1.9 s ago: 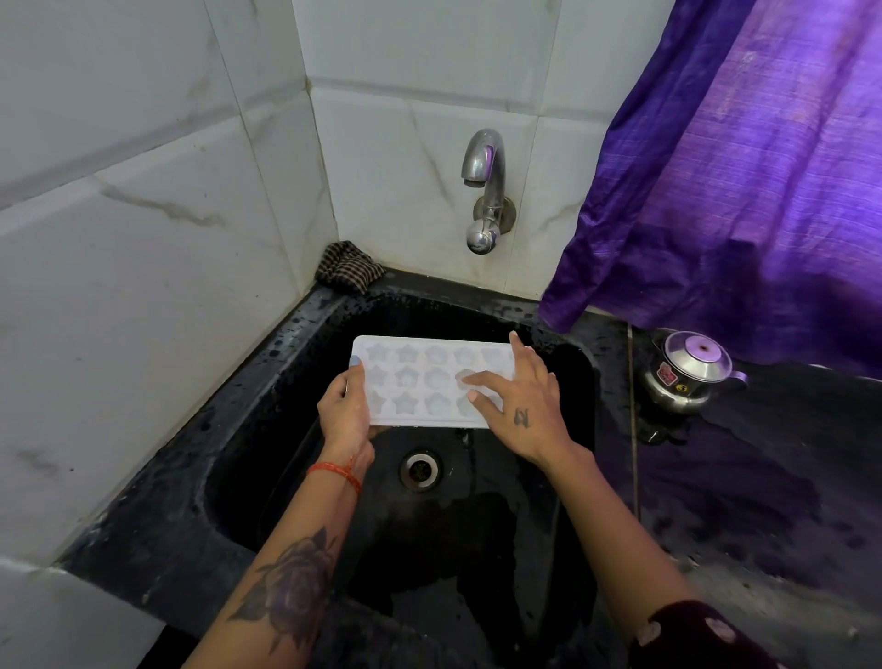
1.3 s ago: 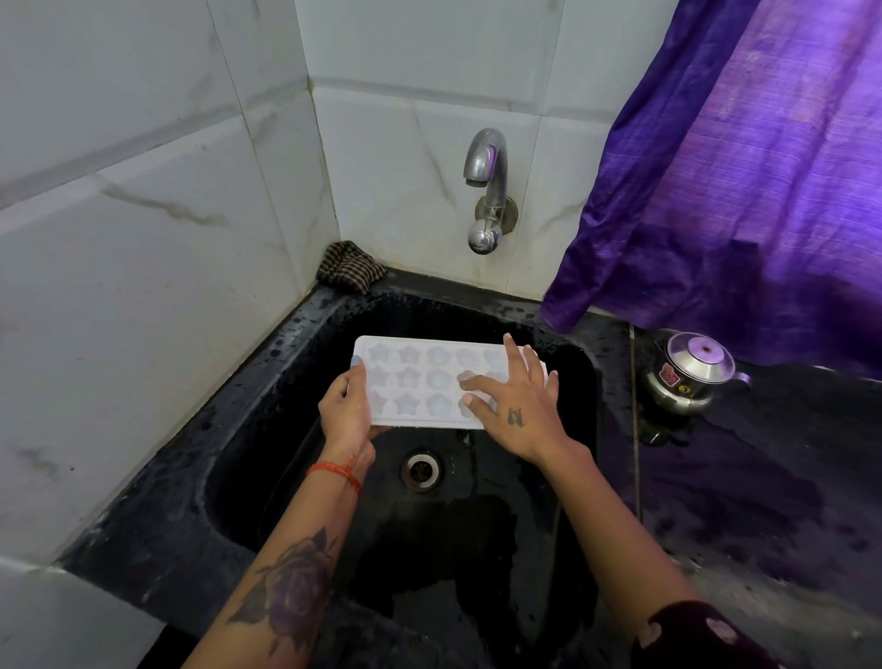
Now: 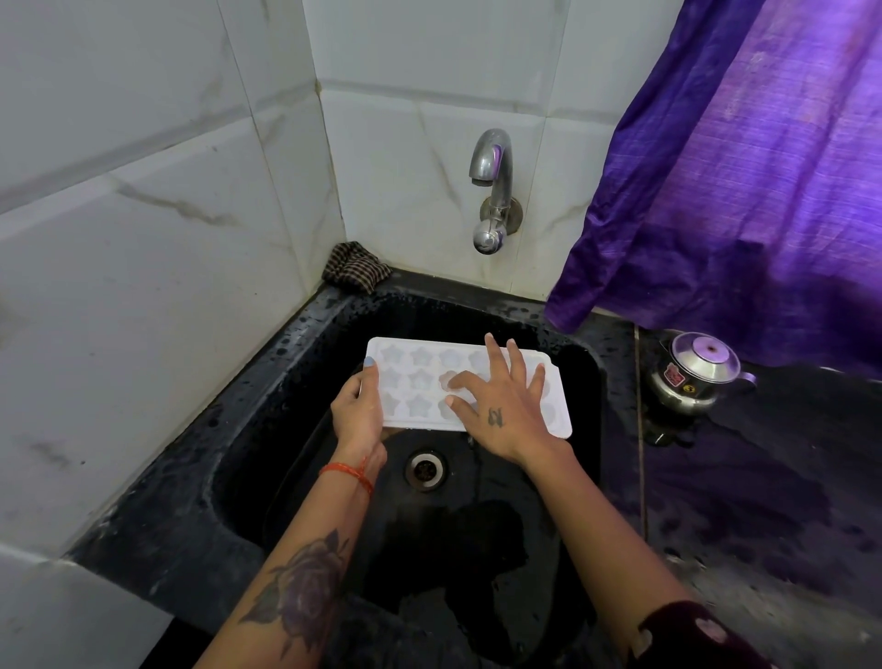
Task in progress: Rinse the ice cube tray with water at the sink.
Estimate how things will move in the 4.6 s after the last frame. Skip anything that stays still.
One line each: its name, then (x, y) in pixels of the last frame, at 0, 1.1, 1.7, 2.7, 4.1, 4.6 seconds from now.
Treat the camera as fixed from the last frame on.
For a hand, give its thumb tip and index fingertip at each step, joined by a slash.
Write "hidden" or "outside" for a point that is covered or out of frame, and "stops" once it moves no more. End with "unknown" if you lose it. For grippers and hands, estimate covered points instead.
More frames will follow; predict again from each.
white ice cube tray: (464, 388) (472, 395) (471, 393) (483, 398) (448, 378) (445, 377)
left hand: (373, 358)/(387, 372) (378, 363)/(393, 380) (379, 363)/(392, 377) (389, 365)/(408, 379) (358, 355)/(372, 369) (356, 355)/(371, 368)
right hand: (449, 392)/(444, 385) (431, 390)/(427, 384) (423, 393)/(416, 382) (404, 398)/(396, 384) (509, 414)/(522, 401) (504, 413)/(519, 400)

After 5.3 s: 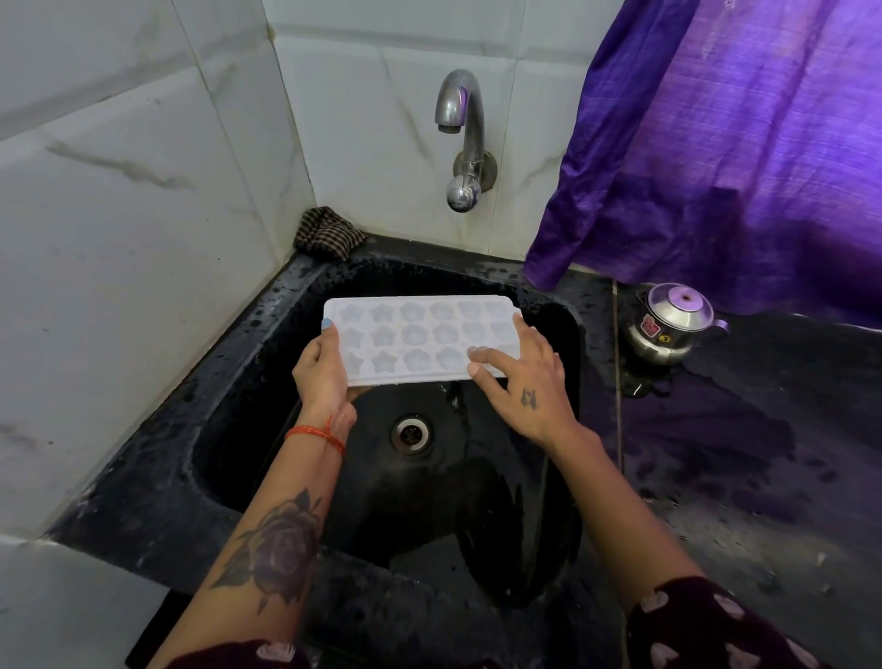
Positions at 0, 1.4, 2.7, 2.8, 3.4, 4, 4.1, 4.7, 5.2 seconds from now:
white ice cube tray: (427, 339) (436, 341) (440, 339) (443, 340) (447, 342) (446, 341) (446, 343) (453, 344) (457, 346)
left hand: (331, 318)/(347, 333) (335, 317)/(352, 330) (341, 320)/(357, 332) (343, 319)/(359, 333) (345, 320)/(361, 332) (347, 320)/(364, 332) (347, 320)/(363, 335) (356, 321)/(372, 332) (360, 323)/(375, 338)
right hand: (471, 363)/(463, 355) (455, 363)/(442, 362) (433, 359)/(425, 360) (425, 361)/(415, 362) (429, 368)/(421, 369) (430, 365)/(417, 364) (431, 368)/(422, 370) (404, 372)/(393, 367) (408, 373)/(403, 360)

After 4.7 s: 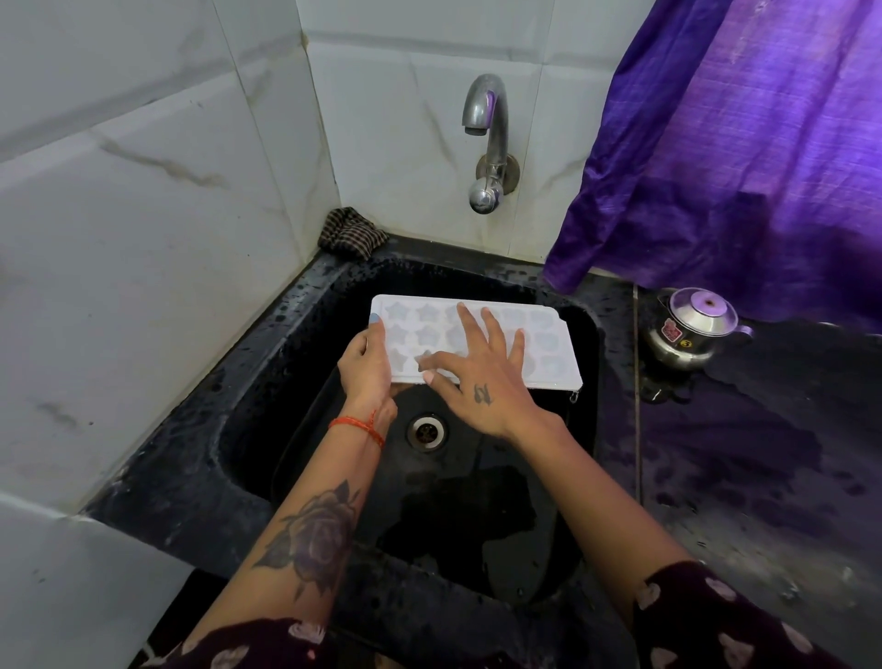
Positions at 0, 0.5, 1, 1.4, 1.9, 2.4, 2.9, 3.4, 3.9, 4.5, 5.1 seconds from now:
white ice cube tray: (473, 342) (476, 344) (483, 348) (479, 348) (467, 353) (470, 367) (481, 364) (485, 363) (486, 362) (482, 348) (480, 335)
left hand: (379, 316)/(394, 329) (382, 319)/(397, 334) (390, 323)/(405, 334) (385, 326)/(397, 336) (375, 333)/(390, 343) (383, 369)/(397, 380) (404, 403)/(405, 394) (409, 411)/(417, 405) (409, 409)/(411, 405) (410, 399)/(413, 393) (412, 390)/(414, 385)
right hand: (425, 368)/(414, 363) (428, 369)/(424, 355) (408, 368)/(396, 367) (422, 364)/(415, 344) (536, 353)/(561, 347) (545, 360)/(552, 350) (546, 348)/(554, 335) (539, 338)/(546, 319) (530, 334)/(532, 317) (523, 326)/(522, 309) (519, 319)/(514, 307)

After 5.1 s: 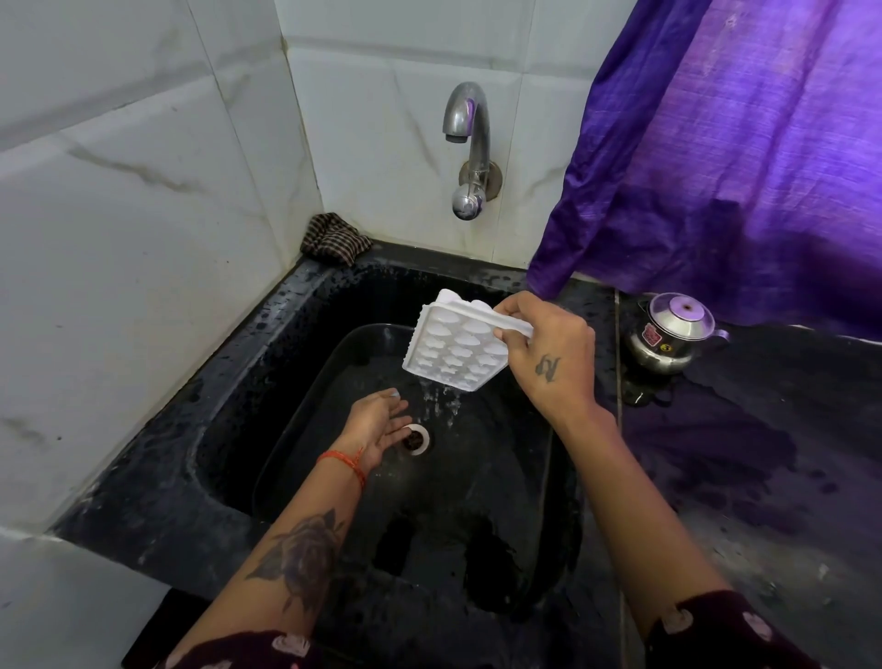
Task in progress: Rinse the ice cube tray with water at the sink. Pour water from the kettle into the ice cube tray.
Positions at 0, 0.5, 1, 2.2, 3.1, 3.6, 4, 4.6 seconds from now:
white ice cube tray: (463, 342) (461, 334) (466, 328) (492, 334) (554, 370) (660, 416) (710, 431) (716, 442)
left hand: (396, 398)/(399, 393) (399, 395)/(399, 386) (410, 388)/(403, 373) (429, 386)/(406, 351) (459, 393)/(451, 374) (545, 419)/(544, 396) (602, 425)/(589, 399) (618, 430)/(604, 407)
right hand: (502, 325)/(497, 314) (507, 324)/(496, 313) (523, 322)/(510, 312) (564, 328)/(563, 324) (647, 371)/(663, 366) (772, 429)/(783, 433) (831, 459)/(834, 465) (823, 470)/(822, 477)

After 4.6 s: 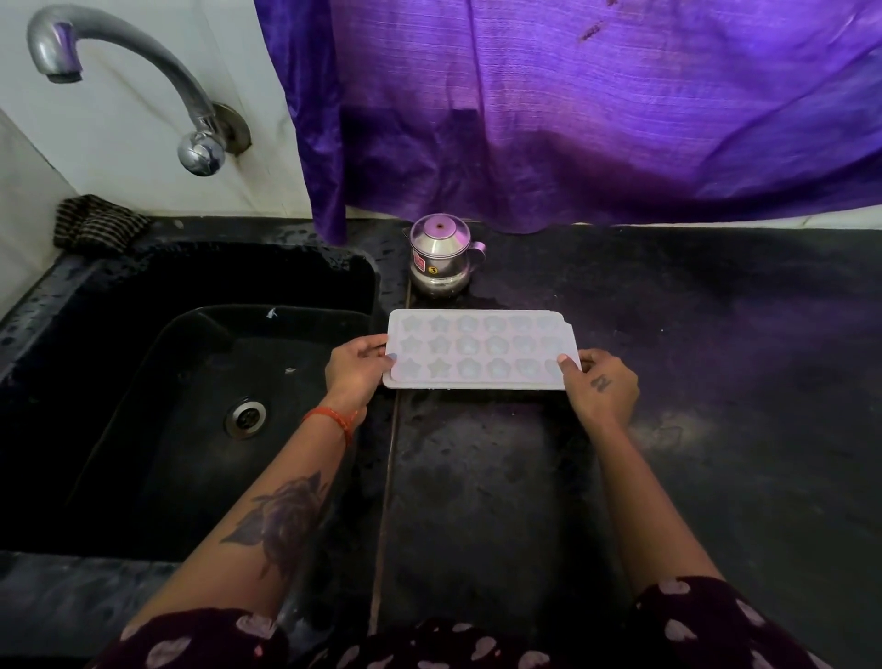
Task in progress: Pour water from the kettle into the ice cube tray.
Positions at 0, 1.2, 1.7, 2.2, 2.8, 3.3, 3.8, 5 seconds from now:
small steel kettle with lid: (441, 255) (440, 251) (444, 250) (466, 297) (472, 310) (468, 304) (463, 301) (494, 307)
left hand: (395, 360)/(386, 340) (450, 279)/(422, 247) (456, 277)/(426, 245) (483, 321)/(447, 295) (494, 328)/(464, 314) (490, 322)/(465, 312) (481, 318)/(455, 304) (508, 321)/(484, 312)
right hand: (566, 351)/(575, 356) (456, 264)/(478, 256) (459, 262)/(484, 257) (484, 312)/(505, 301) (487, 313)/(510, 304) (479, 305)/(503, 297) (475, 302)/(497, 293) (503, 308)/(529, 297)

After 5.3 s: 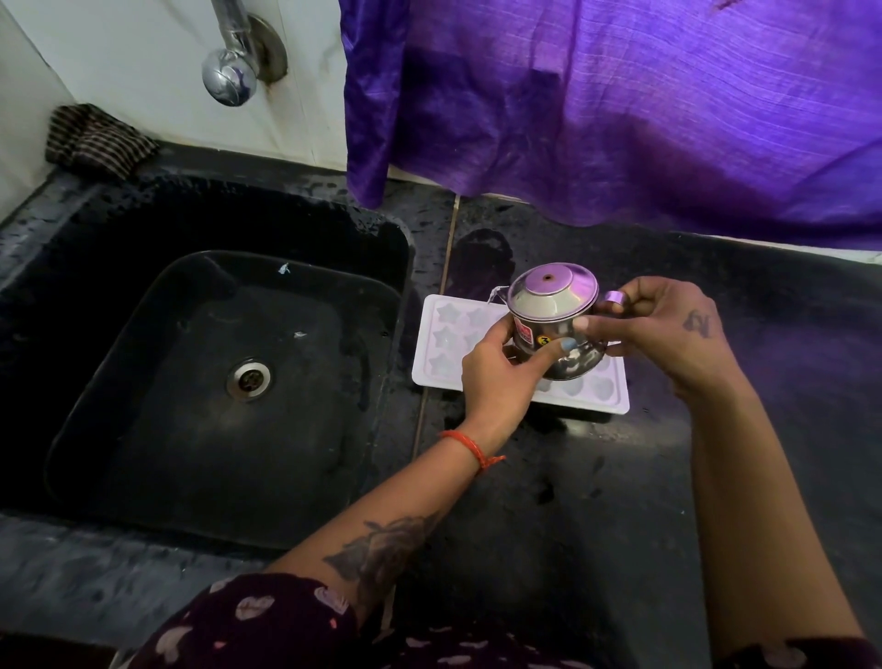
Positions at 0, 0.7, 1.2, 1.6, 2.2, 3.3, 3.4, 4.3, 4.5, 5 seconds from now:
small steel kettle with lid: (555, 319) (574, 317) (588, 329) (587, 331) (587, 324) (625, 338) (624, 339) (621, 340) (622, 336) (646, 344)
left hand: (568, 337)/(539, 318) (586, 341)/(553, 311) (600, 347)/(569, 327) (600, 347)/(571, 331) (598, 344)/(565, 317) (632, 358)/(606, 333) (632, 357)/(607, 332) (633, 355)/(606, 335) (631, 356)/(603, 329) (654, 365)/(624, 333)
right hand: (570, 321)/(601, 316) (594, 333)/(620, 324) (607, 335)/(634, 328) (604, 337)/(635, 328) (606, 340)/(639, 330) (645, 345)/(675, 340) (644, 346)/(676, 341) (639, 343)/(673, 341) (641, 346)/(675, 343) (667, 357)/(698, 353)

